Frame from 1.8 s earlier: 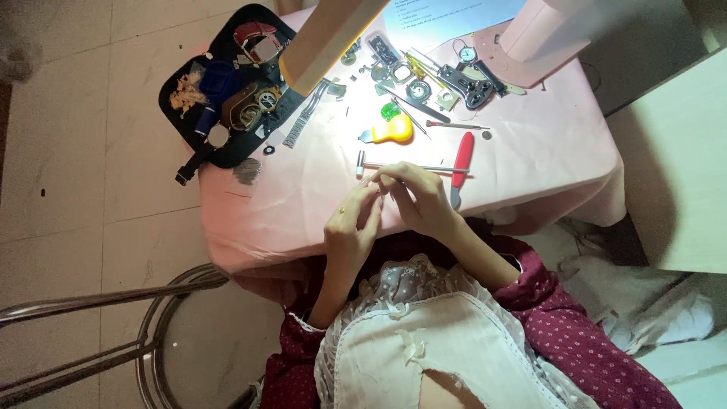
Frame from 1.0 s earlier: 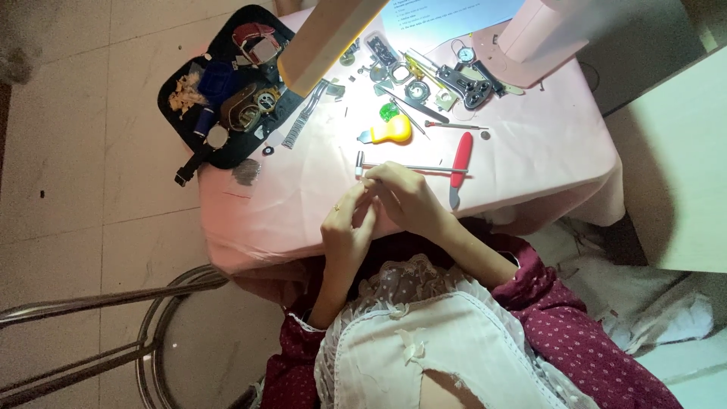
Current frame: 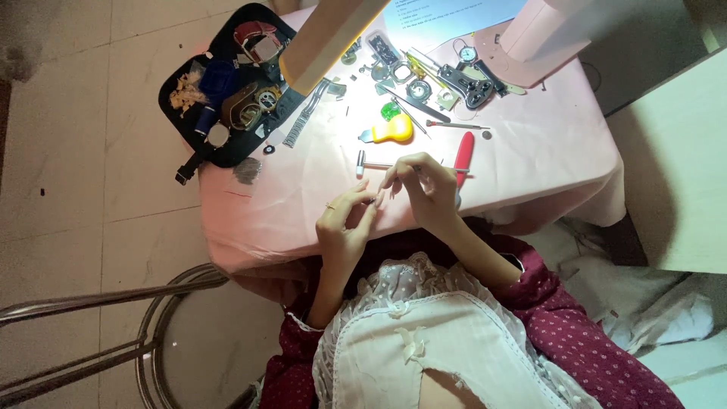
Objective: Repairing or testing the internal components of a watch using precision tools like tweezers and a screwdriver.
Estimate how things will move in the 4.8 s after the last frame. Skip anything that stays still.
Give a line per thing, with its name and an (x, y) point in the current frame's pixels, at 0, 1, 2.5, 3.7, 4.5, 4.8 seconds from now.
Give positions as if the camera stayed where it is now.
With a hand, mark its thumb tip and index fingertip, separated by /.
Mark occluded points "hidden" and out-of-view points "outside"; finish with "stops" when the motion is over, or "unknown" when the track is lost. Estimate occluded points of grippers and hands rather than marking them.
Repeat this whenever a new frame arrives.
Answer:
yellow case opener: (391, 131) (391, 131) (391, 131) (391, 131) (385, 142) (377, 153)
small metal hammer: (377, 166) (377, 166) (377, 166) (377, 166) (377, 166) (401, 172)
thin metal precision screwdriver: (387, 186) (393, 199) (392, 192) (459, 127) (422, 48) (405, 81)
small metal watch band link: (373, 200) (354, 196) hidden (370, 182) stops
left hand: (379, 197)/(375, 196) (349, 196)/(349, 183) (359, 201)/(341, 177) (343, 185)/(332, 160) (363, 149)/(369, 135) (357, 150)/(367, 148)
right hand: (397, 164)/(391, 175) (354, 203)/(354, 186) (360, 189)/(360, 168) (433, 126)/(432, 137) (411, 40)/(442, 68) (401, 68)/(394, 77)

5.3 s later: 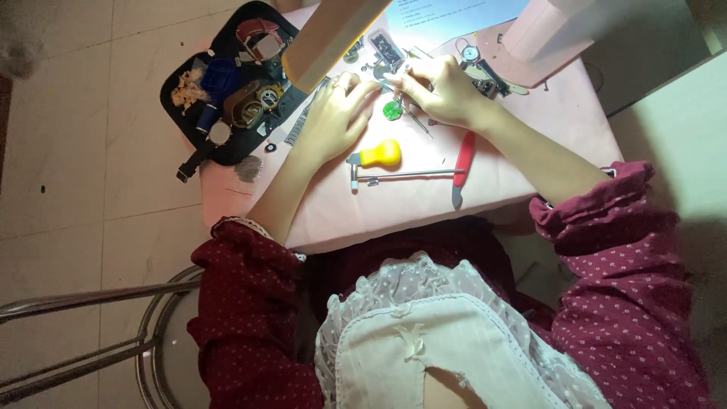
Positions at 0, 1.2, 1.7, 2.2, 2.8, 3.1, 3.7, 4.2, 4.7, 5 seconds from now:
small metal hammer: (403, 175) (403, 175) (403, 175) (402, 190) stops
round green watch circuit board: (392, 110) (394, 118) (398, 130) (398, 131) (391, 133) stops
left hand: (366, 109)/(376, 86) (366, 116)/(373, 115) (386, 128)/(382, 110) (397, 146)/(393, 113) (387, 146)/(383, 127) (386, 145)/(378, 125) (379, 143)/(366, 133) (376, 139)/(365, 131) stops
right hand: (396, 79)/(394, 94) (390, 83)/(399, 96) (386, 89)/(407, 107) (389, 86)/(412, 102) (391, 87)/(419, 98) (389, 87)/(411, 103) (389, 90)/(415, 100) (390, 95)/(416, 102) (390, 96)/(412, 102) (391, 95)/(426, 100)

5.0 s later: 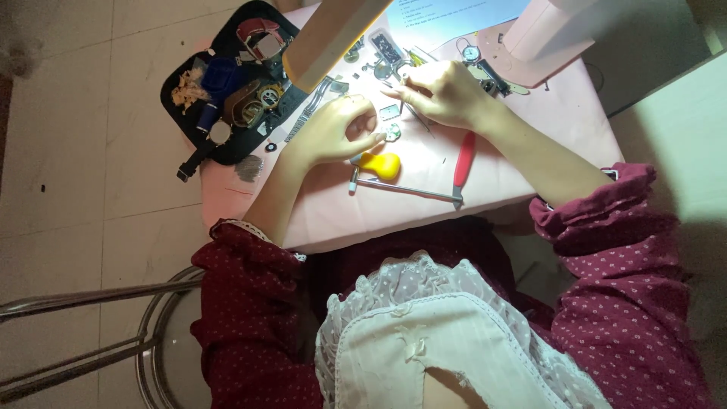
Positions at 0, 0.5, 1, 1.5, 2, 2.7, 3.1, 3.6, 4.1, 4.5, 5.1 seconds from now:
thin metal precision screwdriver: (402, 100) (400, 104) (399, 105) (397, 107) (397, 107) (404, 106) (404, 104) (411, 126) (417, 147) (422, 164) (426, 174)
right hand: (392, 94)/(427, 100) (389, 97)/(421, 105) (389, 98)/(425, 105) (393, 99)/(402, 97) (389, 103)/(394, 99) (387, 105)/(420, 104) (387, 100)/(422, 102) (395, 120)/(430, 128) (393, 130)/(419, 133) (412, 178)/(417, 165) (404, 113)/(413, 115)

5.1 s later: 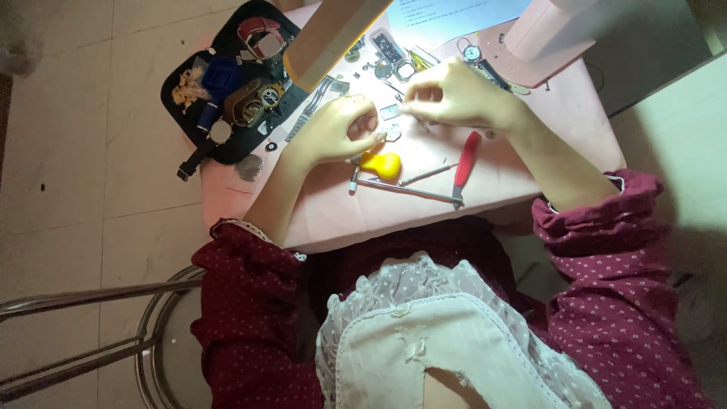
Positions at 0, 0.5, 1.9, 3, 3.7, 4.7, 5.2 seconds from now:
thin metal precision screwdriver: (418, 128) (418, 128) (403, 109) (394, 108) (400, 92) (401, 96) (400, 99)
left hand: (379, 136)/(367, 132) (378, 136)/(368, 131) (378, 136)/(367, 131) (381, 114)/(377, 115) (387, 119)/(365, 124) (389, 143)/(369, 138) (381, 133)/(373, 133)
right hand: (405, 113)/(414, 115) (419, 99)/(420, 98) (413, 109)/(410, 112) (400, 117)/(395, 111) (390, 102)/(396, 98) (393, 103)/(403, 97) (393, 92)/(399, 98)

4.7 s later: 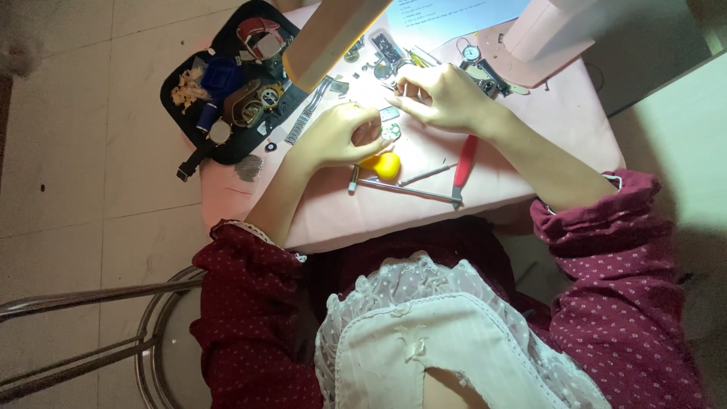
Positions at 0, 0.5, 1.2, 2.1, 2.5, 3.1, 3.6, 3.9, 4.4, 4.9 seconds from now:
thin metal precision screwdriver: (400, 95) (399, 99) (396, 107) stops

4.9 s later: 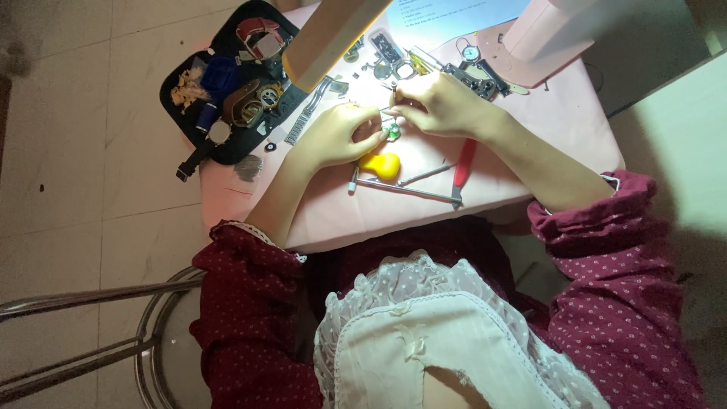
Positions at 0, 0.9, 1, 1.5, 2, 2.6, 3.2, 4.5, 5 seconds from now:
right hand: (396, 113)/(398, 109) (387, 115)/(383, 109) (388, 116)/(377, 97) (393, 111)/(378, 90) (389, 107)/(385, 96) (389, 109)/(382, 103) (391, 111)/(380, 101) (395, 103)/(382, 97) (391, 107)/(377, 92)

